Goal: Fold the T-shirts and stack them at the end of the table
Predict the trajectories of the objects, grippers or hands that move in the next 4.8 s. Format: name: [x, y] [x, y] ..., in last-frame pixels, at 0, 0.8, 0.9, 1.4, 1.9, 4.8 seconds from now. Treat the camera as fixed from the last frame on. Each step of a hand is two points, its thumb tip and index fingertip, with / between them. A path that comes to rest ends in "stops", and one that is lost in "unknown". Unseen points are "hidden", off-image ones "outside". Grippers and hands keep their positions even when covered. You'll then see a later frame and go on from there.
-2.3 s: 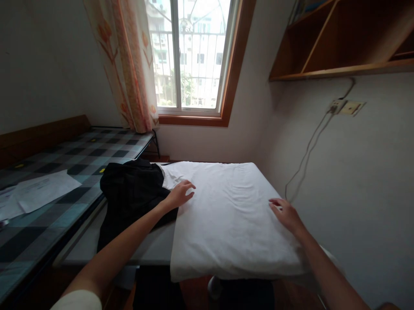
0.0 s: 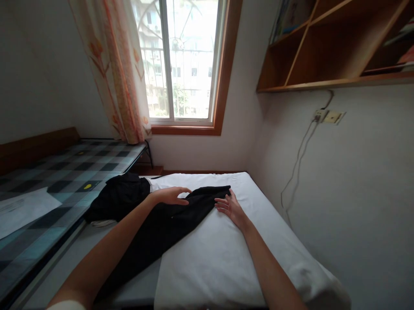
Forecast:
black Nike T-shirt: [171, 222] [176, 224] [180, 228] [181, 229] [181, 228] [185, 229]
left hand: [188, 203]/[192, 193] [197, 199]/[201, 196] [202, 206]/[207, 201] [176, 207]/[176, 201] [164, 207]/[171, 198] [160, 202]/[161, 201]
right hand: [226, 195]/[225, 189] [209, 211]/[208, 199] [211, 212]/[209, 207] [233, 199]/[232, 197] [227, 199]/[226, 195] [236, 197]/[236, 199]

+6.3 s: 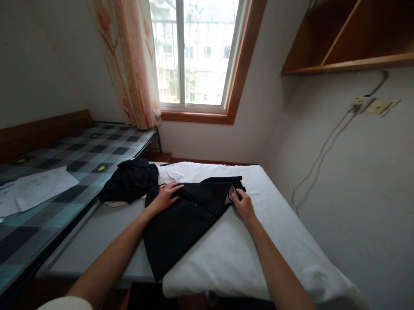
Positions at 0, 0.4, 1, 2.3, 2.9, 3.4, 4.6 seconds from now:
black Nike T-shirt: [188, 217] [187, 217] [188, 217] [182, 213] [174, 215] [181, 217] [177, 216]
left hand: [178, 196]/[184, 186] [175, 195]/[181, 197] [176, 189]/[181, 187] [175, 189]/[177, 188] [146, 174]/[147, 181] [185, 197]/[188, 187] [179, 188]/[181, 186]
right hand: [231, 192]/[231, 192] [231, 192]/[231, 195] [232, 192]/[232, 195] [238, 198]/[235, 191] [247, 193]/[246, 190] [236, 192]/[237, 188] [225, 185]/[219, 181]

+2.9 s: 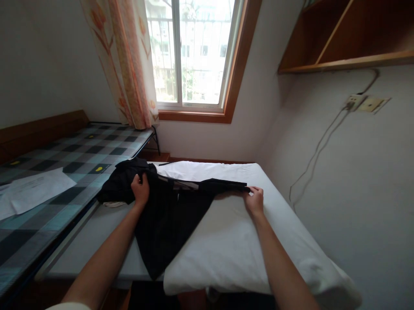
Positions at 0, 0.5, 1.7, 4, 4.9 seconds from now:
black Nike T-shirt: [173, 214] [180, 216] [176, 215] [170, 136] [205, 200]
left hand: [145, 174]/[146, 181] [184, 196]/[187, 186] [178, 187]/[179, 185] [103, 92]/[114, 95] [157, 178]/[159, 173]
right hand: [245, 191]/[244, 187] [235, 190]/[236, 186] [223, 183]/[217, 179] [237, 133]/[237, 132] [233, 186]/[230, 181]

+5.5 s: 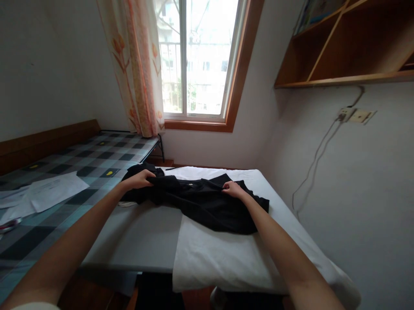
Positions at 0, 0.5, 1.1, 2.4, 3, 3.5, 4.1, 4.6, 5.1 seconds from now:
black Nike T-shirt: [204, 201] [207, 203] [211, 204] [231, 192] [231, 190] [247, 180] [237, 235] [232, 231] [228, 221]
left hand: [156, 186]/[152, 187] [159, 200]/[164, 189] [175, 173]/[175, 172] [195, 185]/[200, 183] [190, 177]/[192, 177] [187, 154]/[196, 148] [197, 191]/[194, 186] [201, 184]/[201, 184] [200, 175]/[197, 176]
right hand: [222, 191]/[223, 192] [223, 195]/[218, 189] [223, 201]/[220, 194] [272, 193]/[265, 189] [272, 192]/[273, 190] [329, 167]/[321, 155] [261, 198]/[261, 195] [253, 189]/[253, 189] [244, 187]/[245, 186]

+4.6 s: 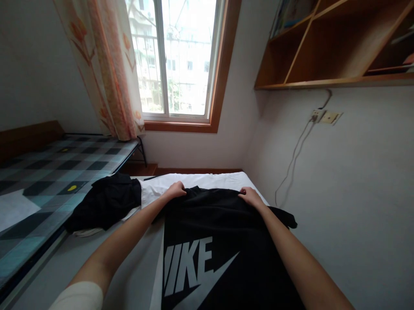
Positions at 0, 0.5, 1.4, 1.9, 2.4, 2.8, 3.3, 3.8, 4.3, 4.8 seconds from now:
black Nike T-shirt: [220, 245] [216, 235] [215, 230] [214, 217] [214, 220] [214, 221] [218, 222] stops
left hand: [185, 193]/[185, 194] [183, 184]/[180, 184] [184, 183]/[181, 182] [186, 160]/[185, 160] [181, 174]/[176, 176] [172, 175]/[170, 172] [182, 183]/[181, 177] stops
right hand: [239, 194]/[239, 194] [231, 193]/[231, 191] [237, 180]/[235, 177] [233, 165]/[244, 157] [222, 177]/[230, 170] [220, 175]/[226, 168] [250, 178]/[249, 176] [238, 171]/[240, 168] [236, 176]/[237, 173] [243, 178]/[249, 180]

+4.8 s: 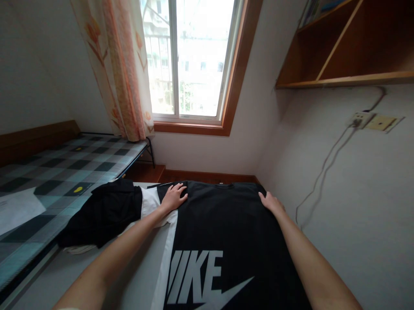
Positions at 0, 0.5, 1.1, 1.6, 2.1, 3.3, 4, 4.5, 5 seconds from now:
black Nike T-shirt: [228, 241] [231, 252] [234, 274] [239, 281] [237, 288] [238, 284] stops
plain black garment: [105, 212] [105, 212] [105, 212] [105, 212] [105, 212] [109, 208] [97, 207] [174, 167] [235, 247]
left hand: [188, 194]/[187, 187] [186, 194]/[186, 190] [174, 228]/[178, 221] [182, 234]/[177, 238] [181, 261]/[179, 219] [126, 224]/[113, 197] [61, 178]/[74, 176] [179, 98]/[188, 113] [195, 237]/[198, 223]
right hand: [260, 192]/[266, 195] [258, 216]/[262, 206] [267, 238]/[269, 227] [304, 263]/[311, 268] [313, 303]/[301, 265] [267, 252]/[261, 238] [235, 245]/[231, 234] [247, 227]/[241, 218] unknown

